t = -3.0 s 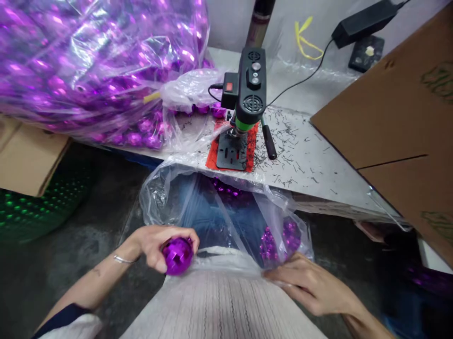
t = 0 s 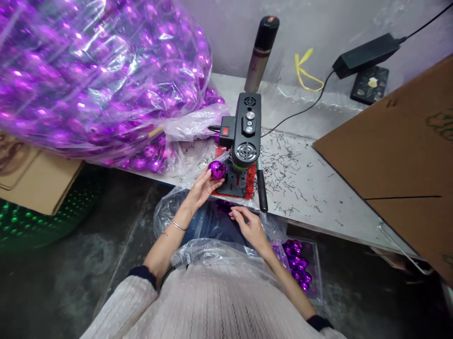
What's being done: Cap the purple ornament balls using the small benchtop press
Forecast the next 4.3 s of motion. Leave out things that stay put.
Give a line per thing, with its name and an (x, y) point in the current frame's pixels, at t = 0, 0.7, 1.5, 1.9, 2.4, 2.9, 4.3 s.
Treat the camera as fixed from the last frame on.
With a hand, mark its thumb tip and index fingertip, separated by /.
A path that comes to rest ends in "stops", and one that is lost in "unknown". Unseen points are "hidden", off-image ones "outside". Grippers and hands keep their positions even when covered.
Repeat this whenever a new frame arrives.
purple ornament ball: (217, 170) (231, 174) (234, 175) (234, 175) (234, 175) (229, 207) hidden
black press lever handle: (262, 191) (262, 191) (252, 198) (252, 199) (256, 199) (259, 197) (255, 198)
left hand: (213, 170)/(215, 167) (235, 183)/(230, 165) (239, 185)/(232, 165) (238, 184)/(232, 165) (238, 184)/(232, 166) (233, 223)/(230, 195) (204, 149)/(201, 140)
right hand: (233, 211)/(229, 211) (246, 211)/(240, 210) (246, 195)/(243, 198) (247, 195)/(243, 199) (251, 191)/(244, 198) (254, 187)/(246, 195) (249, 187)/(241, 195)

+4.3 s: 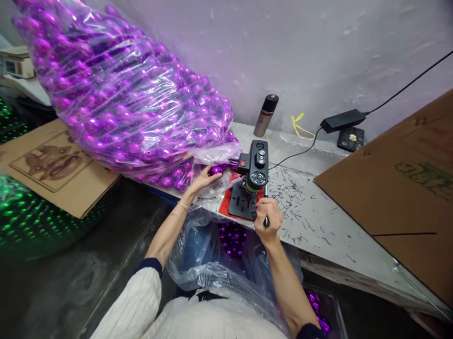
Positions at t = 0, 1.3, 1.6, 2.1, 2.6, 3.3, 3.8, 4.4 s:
purple ornament ball: (216, 170) (233, 196) (240, 196) (245, 199) (244, 199) (244, 215) hidden hidden
purple ornament ball: hidden (209, 171) (209, 171) (209, 171) (209, 171) (209, 171) (206, 172) (241, 195)
left hand: (221, 174)/(217, 167) (237, 199)/(231, 186) (245, 204)/(239, 189) (249, 207)/(243, 189) (249, 208)/(243, 191) (249, 232)/(240, 201) (214, 176)/(213, 166) (246, 203)/(239, 191)
right hand: (261, 207)/(254, 213) (261, 206)/(255, 213) (261, 206)/(255, 213) (261, 208)/(254, 214) (259, 212)/(254, 216) (265, 205)/(257, 212) (262, 208)/(253, 214) (268, 199)/(260, 207)

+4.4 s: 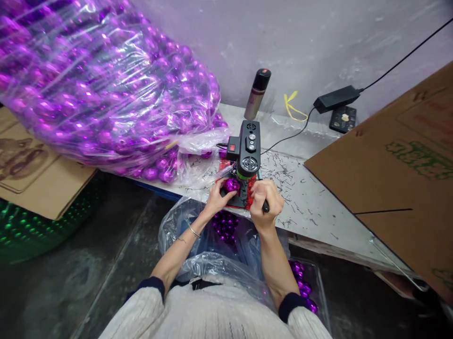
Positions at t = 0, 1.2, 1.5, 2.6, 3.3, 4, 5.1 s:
purple ornament ball: (231, 185) (237, 185) (237, 185) (232, 199) hidden hidden hidden
purple ornament ball: hidden hidden hidden (200, 156) (208, 157) (233, 185) (236, 187)
black press lever handle: (264, 200) (261, 203) (256, 207) (266, 198) (260, 202) (261, 202) (255, 206)
left hand: (237, 192)/(230, 179) (239, 195)/(235, 178) (239, 196)/(234, 179) (239, 210)/(233, 188) (212, 150)/(210, 151) (239, 191)/(232, 176) (240, 195)/(235, 179)
right hand: (259, 188)/(251, 197) (256, 194)/(249, 202) (252, 199)/(245, 205) (260, 187)/(252, 198) (255, 194)/(246, 201) (255, 192)/(248, 200) (249, 201)/(244, 203)

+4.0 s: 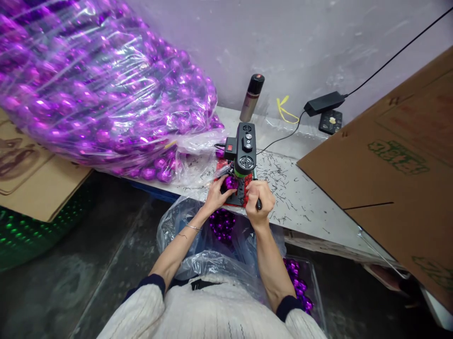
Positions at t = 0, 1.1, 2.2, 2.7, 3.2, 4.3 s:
purple ornament ball: (231, 183) (234, 184) (238, 224) hidden hidden hidden
purple ornament ball: hidden hidden hidden (218, 154) (211, 160) (233, 184)
left hand: (236, 190)/(230, 175) (237, 193)/(232, 178) (236, 222)/(228, 192) (227, 156)/(223, 157) (212, 156)/(211, 154) (236, 192)/(231, 178)
right hand: (253, 188)/(246, 196) (247, 198)/(242, 200) (252, 190)/(244, 197) stops

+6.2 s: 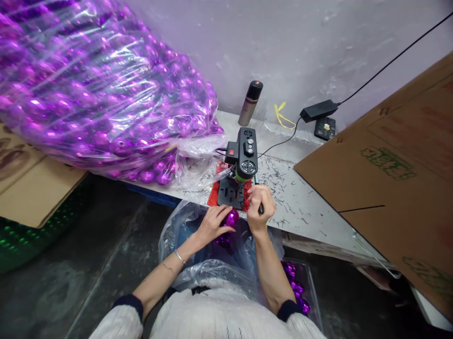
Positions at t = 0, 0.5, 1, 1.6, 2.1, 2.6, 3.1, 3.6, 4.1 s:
purple ornament ball: hidden hidden (214, 160) (229, 188) (232, 187) (233, 189) (234, 189) (234, 188) (231, 198)
left hand: (235, 232)/(233, 208) (217, 158)/(218, 161) (220, 158)/(218, 160) (235, 194)/(227, 181) (237, 195)/(230, 179) (237, 197)/(232, 180) (237, 197)/(232, 181) (237, 197)/(232, 181) (234, 207)/(231, 188)
right hand: (255, 192)/(247, 201) (252, 196)/(245, 203) (251, 196)/(244, 204) (260, 185)/(251, 195) (258, 189)/(250, 197) (256, 191)/(248, 198) (250, 200)/(243, 202) (250, 201)/(242, 204) (259, 189)/(251, 198)

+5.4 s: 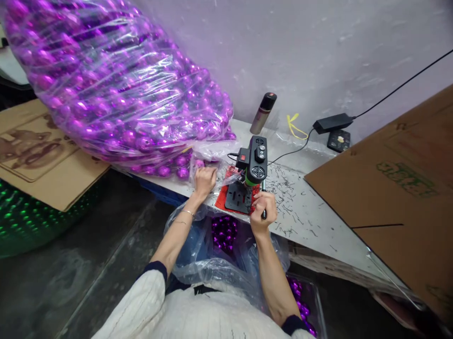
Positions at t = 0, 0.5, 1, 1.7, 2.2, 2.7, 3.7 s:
purple ornament ball: hidden (219, 164) (229, 189) (240, 189) (242, 192) (243, 194) (240, 203)
black press lever handle: (264, 208) (264, 209) (269, 206) (267, 206) (267, 207) (262, 211) (273, 204)
left hand: (215, 170)/(215, 166) (224, 166)/(222, 165) (229, 189)/(227, 183) (244, 198)/(238, 184) (245, 200)/(240, 186) (245, 202)/(240, 187) (241, 213)/(241, 196)
right hand: (262, 200)/(253, 206) (260, 201)/(252, 207) (266, 196)/(258, 204) (264, 198)/(256, 204) (263, 200)/(254, 203) (258, 204)/(251, 207) (270, 193)/(260, 202)

